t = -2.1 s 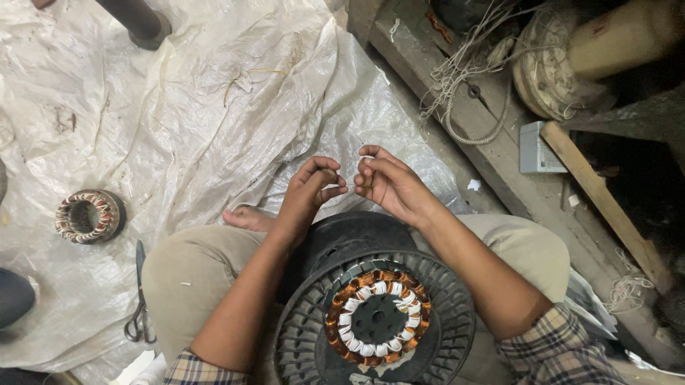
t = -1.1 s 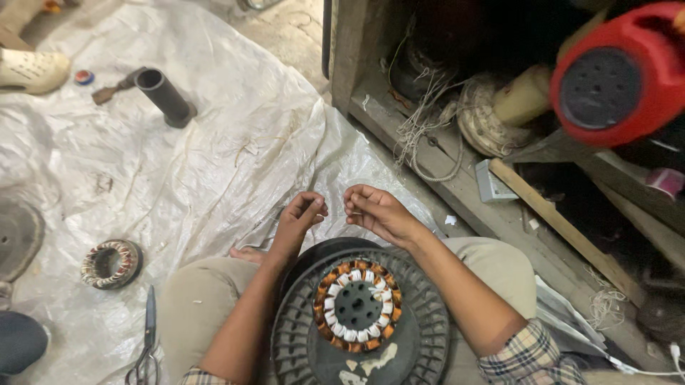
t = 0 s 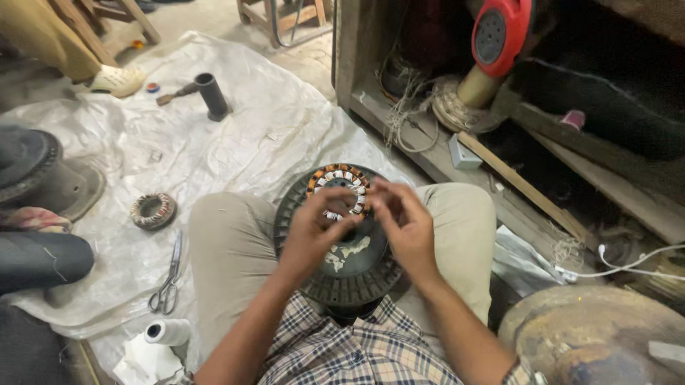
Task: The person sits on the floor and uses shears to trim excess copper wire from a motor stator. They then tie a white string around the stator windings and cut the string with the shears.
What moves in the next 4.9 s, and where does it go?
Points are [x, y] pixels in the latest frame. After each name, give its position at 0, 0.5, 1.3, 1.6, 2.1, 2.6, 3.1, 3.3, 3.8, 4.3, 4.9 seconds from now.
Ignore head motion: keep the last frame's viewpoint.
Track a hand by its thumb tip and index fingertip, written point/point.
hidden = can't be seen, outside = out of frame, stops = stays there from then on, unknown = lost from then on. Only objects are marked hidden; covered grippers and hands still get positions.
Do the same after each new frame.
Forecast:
thin copper wire piece: [362, 200] [361, 224] [356, 227] [358, 228] [348, 242] [354, 229] [362, 227] [354, 230] stops
left hand: [353, 222]/[349, 199] [352, 231]/[357, 226] [346, 230]/[350, 225] [347, 230]/[351, 224] [337, 230]/[336, 230] [332, 228]/[337, 226] [327, 226]/[330, 229] [330, 229]/[333, 230] [328, 225]/[329, 228] [325, 223]/[329, 227] [331, 224]/[334, 227]
right hand: [377, 204]/[377, 184] [370, 228]/[365, 227] [367, 231]/[361, 232] [366, 228]/[361, 230] [358, 255]/[358, 244] [376, 234]/[370, 219] [409, 232]/[404, 217] [400, 253]/[390, 246] [377, 241]/[395, 205] [442, 235]/[427, 195] [384, 240]/[379, 204]

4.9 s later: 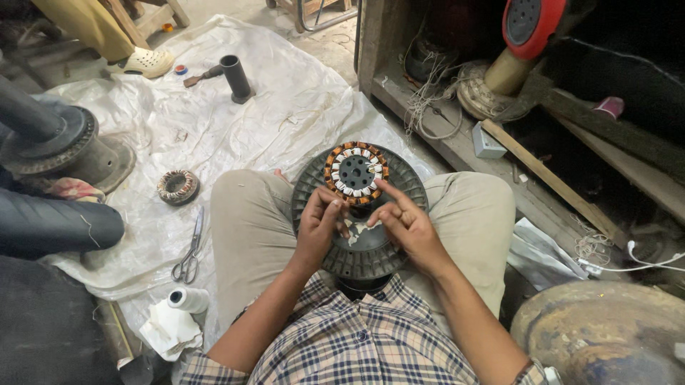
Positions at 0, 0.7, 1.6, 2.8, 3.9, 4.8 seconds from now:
thin copper wire piece: [359, 207] [363, 206] [368, 200] [368, 202] [366, 214] [363, 223]
left hand: [336, 201]/[338, 205] [346, 210]/[335, 196] [346, 207]/[348, 202] [361, 223]/[355, 205] [358, 221]/[353, 216] [359, 228]/[355, 220]
right hand: [385, 215]/[382, 182] [392, 209]/[383, 191] [398, 197]/[389, 186] [382, 211]/[378, 193] [375, 213]/[377, 208] [370, 228]/[377, 200]

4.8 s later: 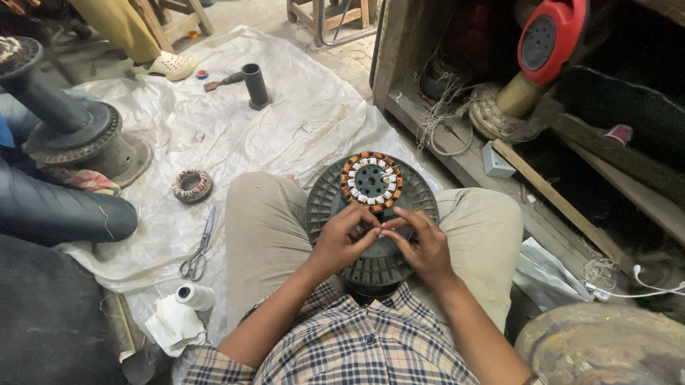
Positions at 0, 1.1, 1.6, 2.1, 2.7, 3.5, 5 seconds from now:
white string spool: [196, 296] [196, 296] [196, 296] [196, 296] [196, 296] [196, 296] [399, 225]
thin copper wire piece: [381, 229] [381, 229] [378, 223] [377, 224] [372, 221] [452, 202] hidden
left hand: [377, 233]/[374, 226] [377, 231]/[374, 225] [369, 225]/[369, 218] [369, 229]/[369, 219] [357, 229]/[357, 220] [225, 223]/[225, 217] [393, 254]/[380, 204]
right hand: [387, 234]/[397, 207] [388, 239]/[386, 212] [387, 235]/[384, 215] [383, 232]/[384, 214] [388, 226]/[388, 211] [457, 208]/[458, 203] [405, 252]/[420, 217]

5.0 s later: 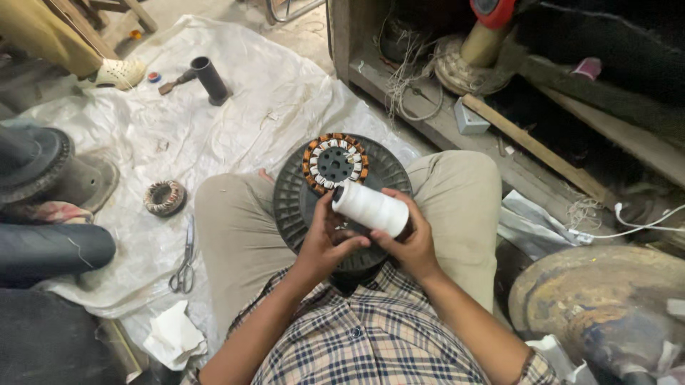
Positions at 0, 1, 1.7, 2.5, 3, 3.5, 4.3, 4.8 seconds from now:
white string spool: [371, 209] [358, 232] [386, 223] [417, 206] [433, 199] [405, 215] [381, 245] [392, 245]
left hand: [365, 240]/[344, 192] [349, 244]/[346, 217] [308, 200]/[316, 196] [200, 207]/[209, 201] [27, 341]/[38, 341] [97, 322]/[93, 309] [376, 273]/[370, 222] [369, 260]/[375, 241]
right hand: [376, 236]/[388, 197] [394, 236]/[368, 215] [420, 214]/[396, 207] [454, 199]/[424, 191] [466, 193]/[439, 194] [434, 211]/[420, 195] [415, 252]/[388, 220] [432, 234]/[393, 219]

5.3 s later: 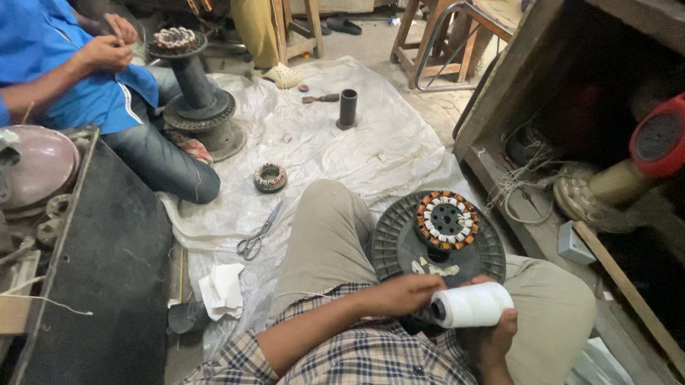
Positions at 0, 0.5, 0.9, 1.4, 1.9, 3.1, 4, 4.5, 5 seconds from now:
white string spool: [472, 306] [464, 297] [494, 297] [510, 297] [479, 311] [507, 301] [489, 309] [513, 303] [517, 300]
left hand: [438, 296]/[442, 299] [377, 235]/[379, 246] [289, 208]/[297, 213] [180, 224]/[165, 206] [445, 351]/[465, 280] [246, 197]/[258, 206] [463, 333]/[480, 274] [428, 263]/[415, 278] [274, 186]/[296, 193]
right hand: [522, 311]/[478, 281] [503, 299]/[483, 274] [541, 296]/[519, 275] [555, 301]/[538, 281] [509, 314]/[504, 290] [550, 303]/[529, 284] [523, 307]/[511, 289] [550, 305]/[539, 290] [559, 305]/[543, 290]

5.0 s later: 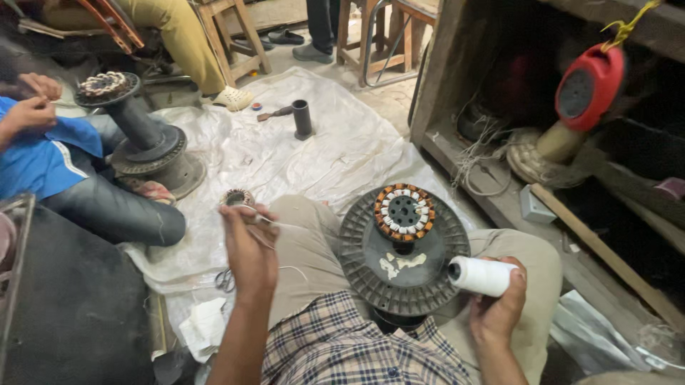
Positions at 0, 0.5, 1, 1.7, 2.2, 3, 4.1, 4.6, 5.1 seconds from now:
white string spool: [483, 276] [471, 280] [475, 279] [492, 270] [487, 268] [493, 261] [469, 285] [493, 290] [486, 292]
metal shears: [228, 272] [228, 272] [228, 272] [228, 272] [232, 260] [255, 259] [304, 227] [307, 236] [314, 232]
left hand: [225, 213]/[249, 216] [82, 237]/[109, 246] [33, 264]/[66, 267] [189, 278]/[173, 259] [251, 276]/[232, 269] [251, 270]/[246, 272] [307, 289]/[309, 278] [313, 284]/[313, 273] [311, 283]/[312, 272]
right hand: [519, 272]/[504, 261] [501, 272]/[489, 260] [515, 269]/[494, 256] [526, 265]/[502, 265] [518, 264]/[496, 261] [532, 262]/[509, 253] [461, 312]/[458, 272] [473, 308]/[495, 279] [481, 311]/[502, 285]

